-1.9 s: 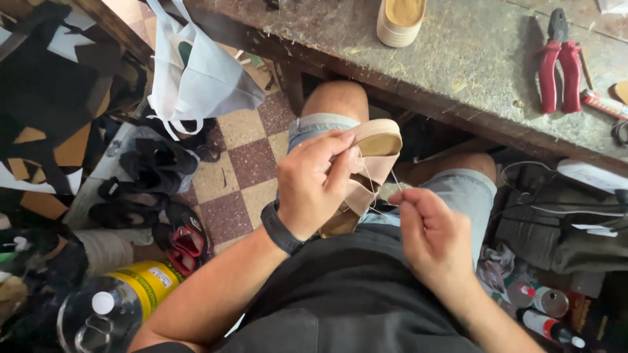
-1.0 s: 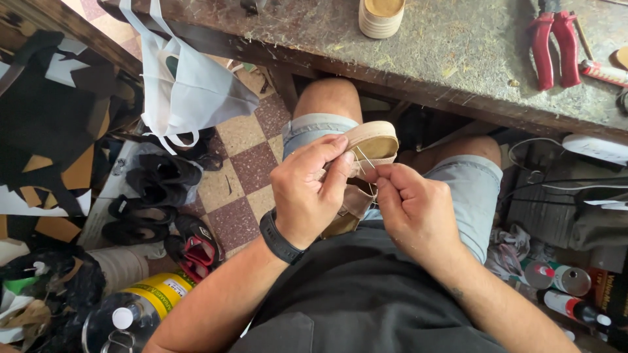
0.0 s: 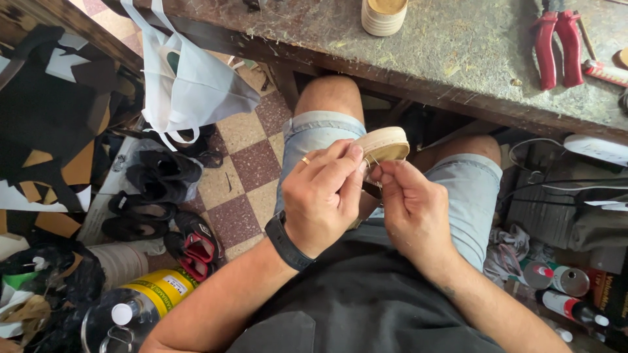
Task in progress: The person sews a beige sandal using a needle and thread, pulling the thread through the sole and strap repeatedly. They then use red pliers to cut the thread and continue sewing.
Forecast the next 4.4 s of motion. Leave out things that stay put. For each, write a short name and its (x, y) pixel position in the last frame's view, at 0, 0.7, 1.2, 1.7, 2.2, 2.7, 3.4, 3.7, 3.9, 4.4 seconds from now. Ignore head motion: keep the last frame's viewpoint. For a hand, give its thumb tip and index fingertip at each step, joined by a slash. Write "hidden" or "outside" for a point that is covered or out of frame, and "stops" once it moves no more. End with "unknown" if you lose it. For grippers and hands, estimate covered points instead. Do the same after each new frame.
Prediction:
right hand: (389, 171)/(371, 175) (386, 169)/(372, 174) (399, 183)/(383, 184) (397, 178)/(380, 183) (397, 179)/(379, 180) (394, 187)/(376, 191) (388, 183)/(375, 194) (388, 181)/(374, 189) (393, 181)/(376, 186) (394, 177)/(376, 182)

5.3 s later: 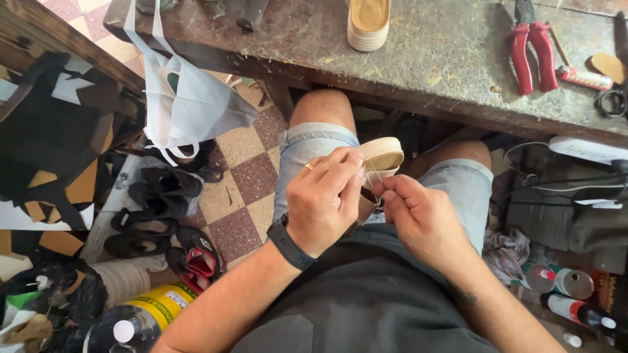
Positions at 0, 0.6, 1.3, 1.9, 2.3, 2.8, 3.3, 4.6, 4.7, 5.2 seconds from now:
beige sandal: (365, 186) (362, 188) (368, 187) (352, 184) (347, 174) (348, 184) (347, 184) (352, 189) stops
red-handled pliers: (530, 41) (530, 41) (530, 41) (526, 41) (532, 39) (386, 208) (383, 203) (384, 214) stops
needle with white thread: (377, 176) (375, 172) (379, 176) (364, 166) (357, 156) (356, 157) (356, 158) (360, 168) stops
left hand: (358, 166)/(361, 159) (356, 167)/(357, 160) (363, 171)/(365, 164) (339, 157)/(341, 146) (338, 152)/(337, 141) (341, 158)/(342, 146) (341, 159)/(343, 147) (343, 166)/(349, 166) stops
right hand: (391, 192)/(379, 194) (393, 187)/(375, 193) (388, 183)/(372, 190) (506, 68)/(539, 53) (524, 63)/(528, 73) (411, 258)/(389, 235) (411, 255)/(396, 230) (402, 264)/(398, 243) stops

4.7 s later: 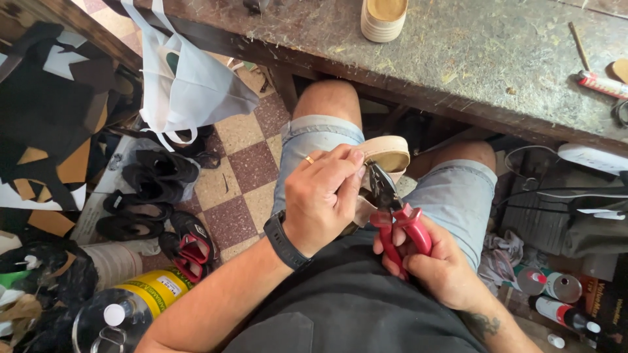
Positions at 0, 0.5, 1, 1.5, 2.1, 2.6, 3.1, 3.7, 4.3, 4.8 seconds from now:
beige sandal: (364, 188) (368, 187) (376, 182) (399, 184) (408, 196) (374, 178) (358, 173) (382, 179) (388, 191) (337, 215)
red-handled pliers: (395, 216) (398, 215) (417, 222) (436, 236) (461, 236) (550, 104) (472, 150) (425, 219) (415, 237) (524, 142)
needle with white thread: (370, 164) (372, 162) (381, 159) (399, 175) (423, 196) (379, 107) (378, 115) (396, 132) (412, 150) (426, 171)
left hand: (356, 163)/(362, 163) (360, 163)/(364, 167) (367, 164)/(372, 159) (388, 176)/(387, 171) (402, 200)/(405, 197) (369, 145)/(373, 135) (356, 153)/(368, 147) (370, 160)/(380, 154) (378, 191)/(392, 175) (360, 187)/(381, 179)
right hand: (408, 266)/(405, 244) (409, 266)/(405, 243) (435, 282)/(405, 231) (462, 301)/(420, 249) (475, 301)/(427, 236) (538, 165)/(527, 130) (459, 195)/(453, 161) (450, 274)/(403, 232) (436, 290)/(416, 264) (532, 196)/(503, 163)

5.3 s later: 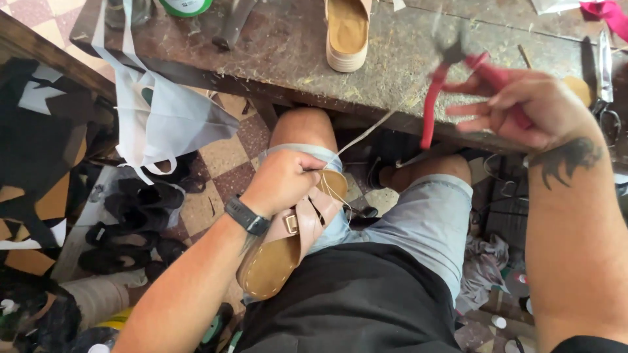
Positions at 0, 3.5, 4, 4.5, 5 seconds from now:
beige sandal: (294, 230) (243, 191) (268, 210) (302, 234) (349, 269)
red-handled pliers: (463, 69) (590, 56) (590, 56) (590, 56) hidden
needle with white thread: (368, 132) outside outside outside (418, 281)
left hand: (313, 175)/(327, 169) (244, 163)/(257, 152) unknown
right hand: (494, 108)/(462, 78) outside outside outside (450, 280)/(436, 271)

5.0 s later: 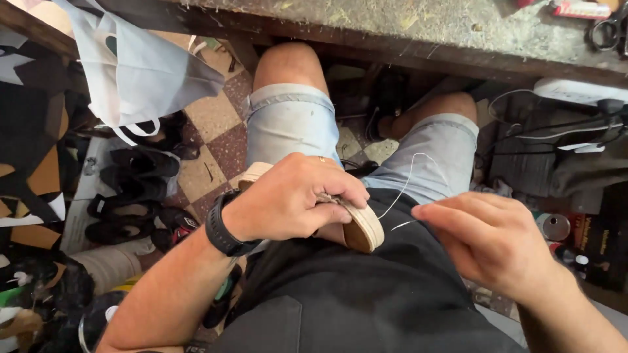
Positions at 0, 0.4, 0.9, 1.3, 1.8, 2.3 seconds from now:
beige sandal: (329, 216) (316, 218) (319, 218) (319, 218) (304, 226) (303, 228)
needle with white thread: (404, 224) (374, 217) (377, 216) (376, 214) stops
right hand: (439, 220)/(423, 211) (401, 214)/(388, 211) (405, 208)/(392, 210) (403, 204)/(395, 207) (401, 197)/(390, 199) (393, 203)/(381, 204)

